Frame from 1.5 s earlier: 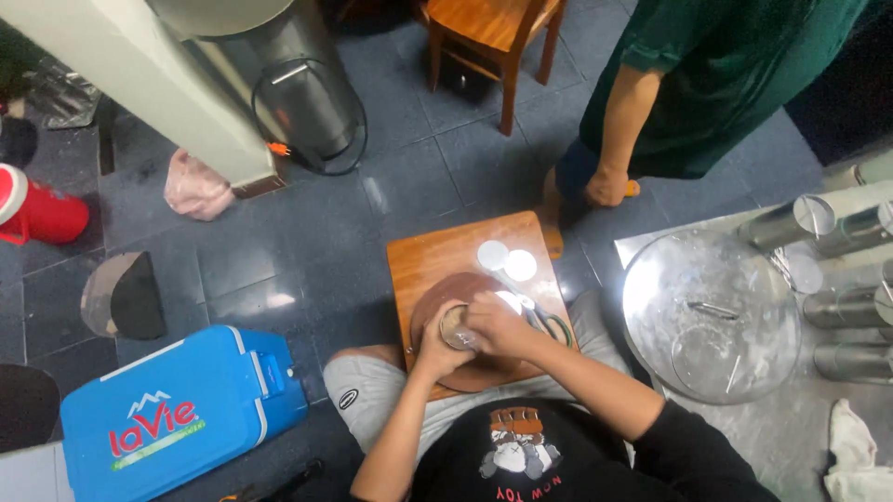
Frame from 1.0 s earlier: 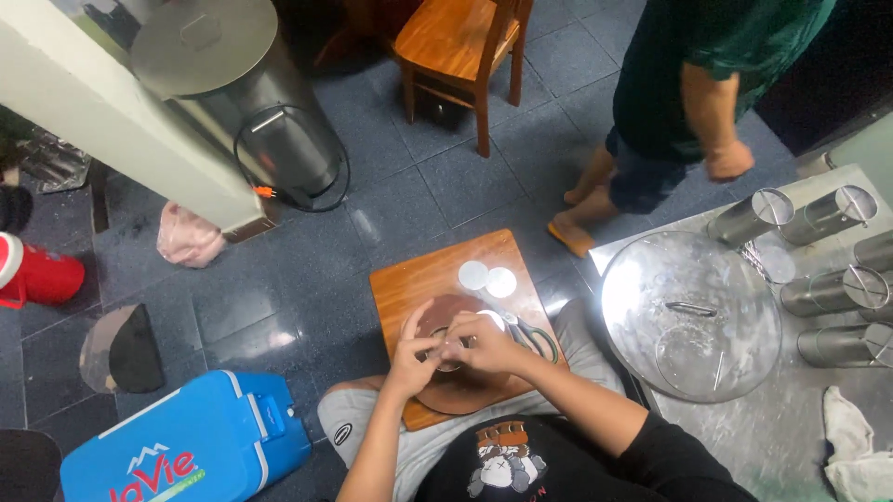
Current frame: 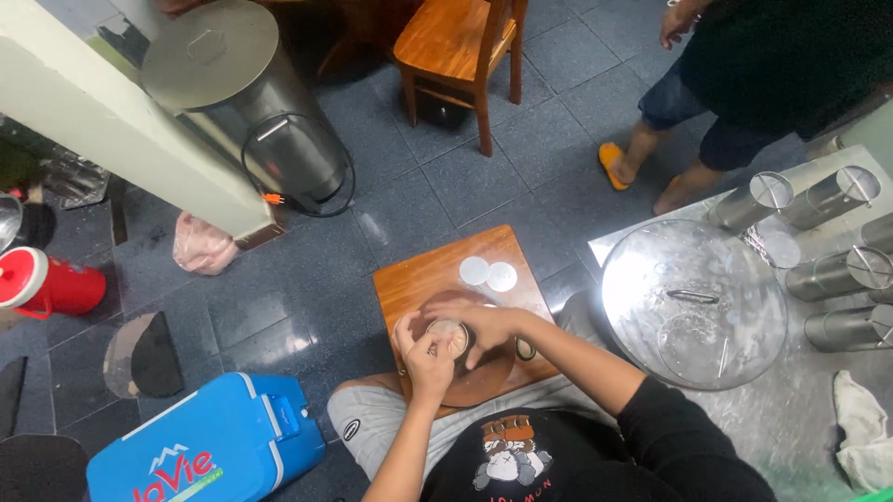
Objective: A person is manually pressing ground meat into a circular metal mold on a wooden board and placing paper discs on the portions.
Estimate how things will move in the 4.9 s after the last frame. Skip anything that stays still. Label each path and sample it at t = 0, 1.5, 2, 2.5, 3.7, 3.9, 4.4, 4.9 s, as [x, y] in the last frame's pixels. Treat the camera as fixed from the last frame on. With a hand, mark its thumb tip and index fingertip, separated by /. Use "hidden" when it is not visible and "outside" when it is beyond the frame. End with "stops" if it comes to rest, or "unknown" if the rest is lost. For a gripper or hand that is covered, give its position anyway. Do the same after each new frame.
left hand: [446, 334]/[441, 344] [438, 331]/[443, 337] [430, 327]/[430, 332] [443, 331]/[440, 337] [464, 350]/[435, 309] [466, 360]/[442, 317] [448, 380]/[441, 316] [448, 336]/[445, 333]
right hand: [467, 374]/[423, 314] [447, 309]/[430, 301] [454, 307]/[450, 312] [452, 355]/[441, 343] [444, 350]/[436, 340] [443, 341]/[442, 340] [438, 344]/[442, 345] [443, 342]/[442, 333]

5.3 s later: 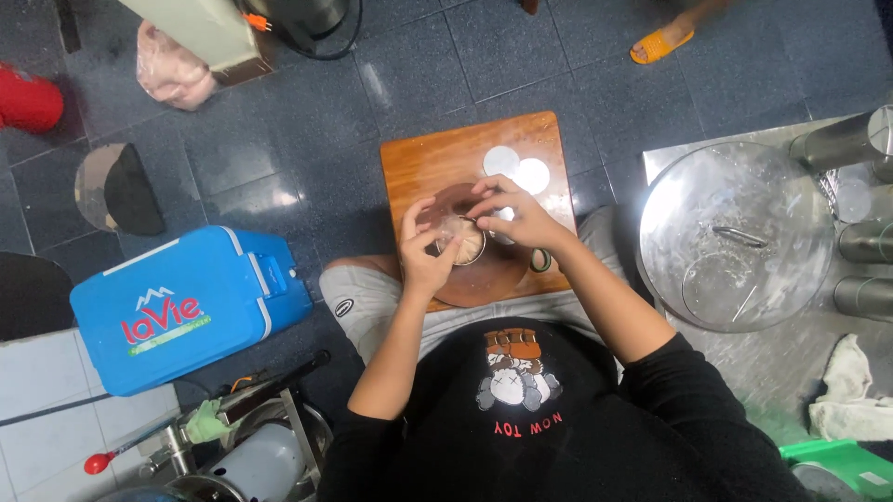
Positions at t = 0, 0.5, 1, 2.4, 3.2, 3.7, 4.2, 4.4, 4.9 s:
right hand: [476, 226]/[469, 215] [476, 241]/[471, 214] [450, 276]/[453, 214] [462, 257]/[465, 218] [457, 233]/[453, 215] [470, 252]/[472, 254] [472, 270]/[464, 242] [477, 264]/[471, 247] [469, 246]/[465, 233]

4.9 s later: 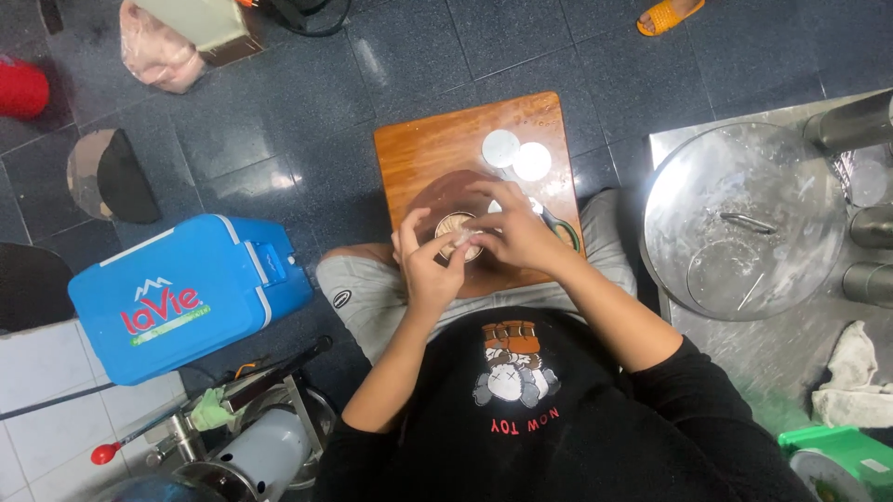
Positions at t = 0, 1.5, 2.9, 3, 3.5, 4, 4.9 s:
left hand: [466, 247]/[458, 238] [460, 231]/[463, 232] [455, 238]/[460, 226] [449, 238]/[462, 229] [442, 237]/[452, 229] [449, 235]/[454, 231] [456, 249]/[459, 252]
right hand: [468, 241]/[464, 228] [470, 236]/[466, 227] [462, 251]/[463, 237] [471, 246]/[471, 240] [455, 244]/[463, 228] [455, 235]/[468, 230] [457, 255]/[465, 246]

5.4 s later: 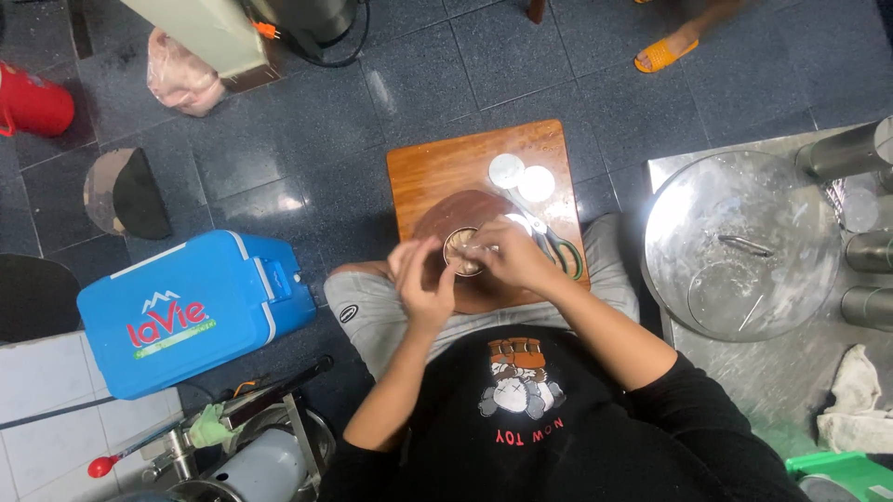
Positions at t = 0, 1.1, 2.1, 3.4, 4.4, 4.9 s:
small round silver disc: [515, 227] [515, 227] [515, 221] [477, 236] [478, 245] [494, 243]
left hand: [460, 262]/[436, 239] [468, 249]/[461, 252] [476, 253]/[463, 250] [459, 265]/[453, 255] [464, 263]/[469, 242] [462, 268]/[464, 245]
right hand: [467, 258]/[468, 257] [472, 254]/[471, 244] [499, 219]/[486, 194] [487, 239]/[488, 218] [491, 252]/[490, 228] [586, 239]/[590, 231]

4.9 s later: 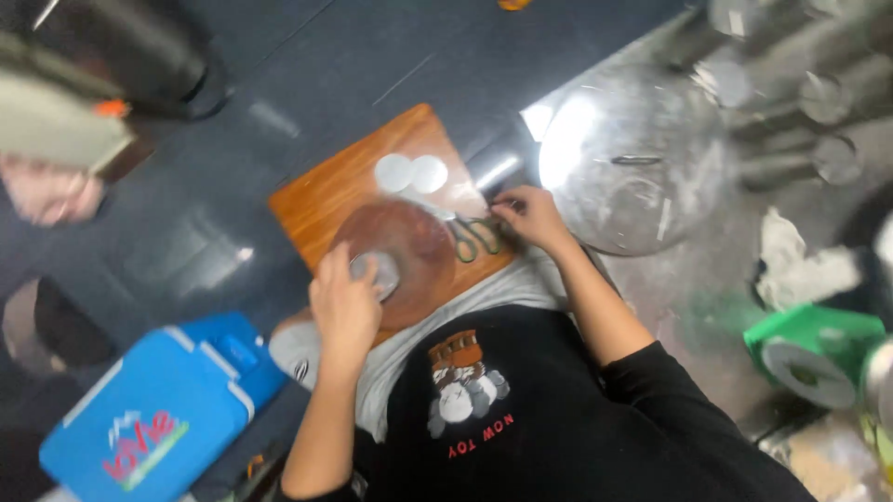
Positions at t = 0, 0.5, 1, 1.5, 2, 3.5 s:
large round steel pot lid: [636, 160] [636, 160] [636, 160] [619, 168] [508, 88] [415, 166]
thin metal pin: [659, 218] [668, 207] [674, 180] [681, 152] [688, 121] [688, 121]
right hand: [495, 210]/[496, 200] [665, 212]/[673, 209] [668, 181]/[679, 162] [620, 175]/[612, 161] [498, 95]/[500, 81] [471, 135]/[474, 131]

